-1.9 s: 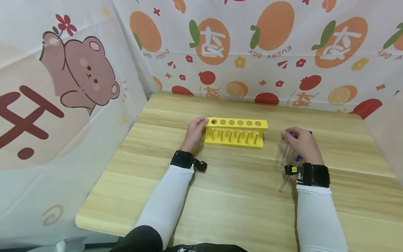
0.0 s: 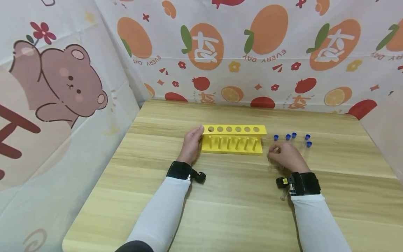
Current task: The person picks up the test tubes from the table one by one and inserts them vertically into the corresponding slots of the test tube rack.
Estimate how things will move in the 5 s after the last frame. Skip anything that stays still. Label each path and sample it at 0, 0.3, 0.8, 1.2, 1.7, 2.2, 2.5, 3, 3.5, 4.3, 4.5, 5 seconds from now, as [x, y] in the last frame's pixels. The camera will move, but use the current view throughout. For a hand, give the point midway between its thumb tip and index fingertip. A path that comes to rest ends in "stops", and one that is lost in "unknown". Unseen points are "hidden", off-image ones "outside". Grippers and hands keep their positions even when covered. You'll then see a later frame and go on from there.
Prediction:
clear test tube with blue cap: [273, 153] [271, 152] [271, 150] [277, 136] [272, 122] [226, 113] [211, 116] [209, 123] [210, 126] stops
right hand: [258, 155] [260, 155] [264, 145] [271, 133] [257, 123] [216, 113] [201, 117] [199, 120] [199, 124] stops

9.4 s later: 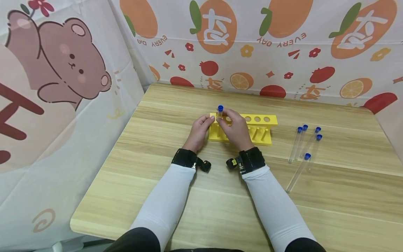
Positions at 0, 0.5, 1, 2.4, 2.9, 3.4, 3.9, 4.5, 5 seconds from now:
right hand: [207, 115] [207, 115] [207, 115] [220, 108] [267, 110] [297, 125] [305, 128] [304, 134] [297, 147]

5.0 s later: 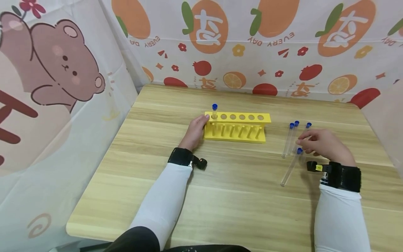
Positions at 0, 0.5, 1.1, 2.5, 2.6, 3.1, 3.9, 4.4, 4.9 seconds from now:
clear test tube with blue cap: [292, 168] [292, 168] [286, 167] [286, 145] [284, 143] [284, 132] [269, 130] [268, 112] [228, 103]
right hand: [288, 142] [287, 147] [283, 149] [286, 132] [286, 129] [284, 123] [263, 129] [260, 110] [225, 100]

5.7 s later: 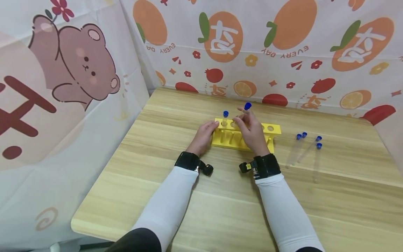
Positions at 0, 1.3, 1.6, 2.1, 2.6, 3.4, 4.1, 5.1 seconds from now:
clear test tube with blue cap: [240, 118] [241, 118] [239, 120] [237, 123] [235, 125] stops
right hand: [226, 115] [234, 110] [230, 112] [227, 114] [225, 116] [225, 114] [223, 120] [224, 120]

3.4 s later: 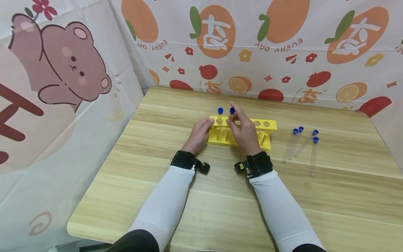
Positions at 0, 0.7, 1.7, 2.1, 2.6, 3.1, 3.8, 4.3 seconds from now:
right hand: [219, 111] [218, 117] stops

